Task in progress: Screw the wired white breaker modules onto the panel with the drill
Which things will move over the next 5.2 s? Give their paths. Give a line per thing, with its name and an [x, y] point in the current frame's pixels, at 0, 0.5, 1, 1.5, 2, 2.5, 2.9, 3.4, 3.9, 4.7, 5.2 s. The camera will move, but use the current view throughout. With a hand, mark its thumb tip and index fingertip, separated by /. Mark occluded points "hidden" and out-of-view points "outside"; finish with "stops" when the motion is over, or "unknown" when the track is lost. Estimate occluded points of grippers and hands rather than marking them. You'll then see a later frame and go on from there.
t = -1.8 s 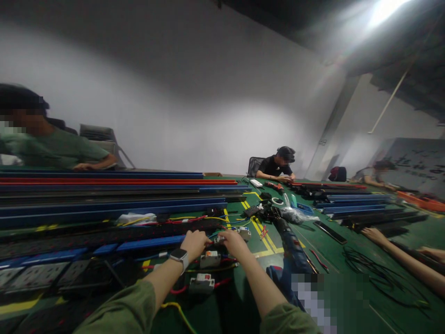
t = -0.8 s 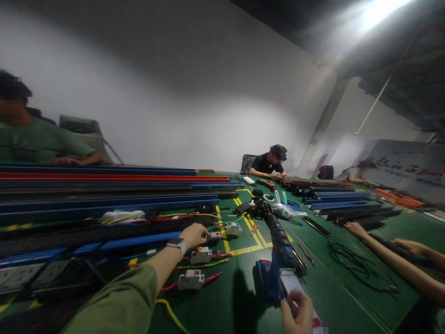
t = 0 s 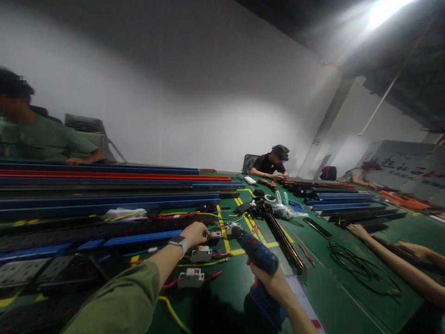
blue cordless drill: [261, 258] [240, 254] stops
right hand: [251, 263]/[251, 262] [237, 266]/[237, 264] [238, 269]/[238, 266] [238, 268]/[237, 265] [237, 269]/[236, 263] [236, 269]/[235, 262] stops

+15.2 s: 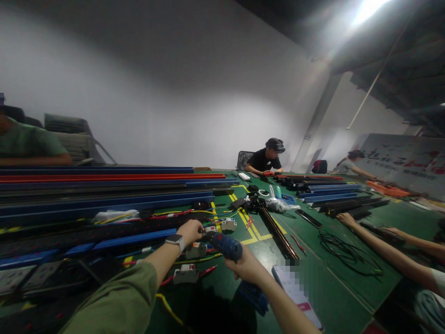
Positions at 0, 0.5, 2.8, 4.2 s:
blue cordless drill: [230, 250] [254, 249] [274, 227] [274, 227]
short red wire: hidden [248, 222] [245, 220] [219, 234]
right hand: [228, 262]/[226, 249] [243, 252]/[242, 250] [244, 228]/[242, 223] [224, 236]/[218, 233]

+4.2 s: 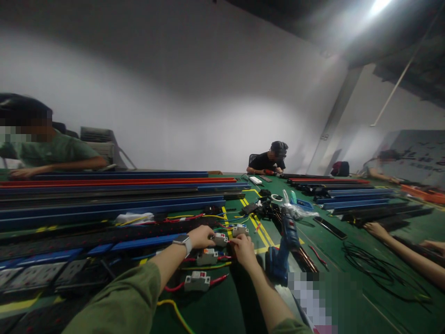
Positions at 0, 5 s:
blue cordless drill: [289, 238] [260, 262]
left hand: [215, 242]/[213, 242] [221, 246]/[231, 243]
right hand: [235, 243]/[230, 240] [254, 274]/[254, 266]

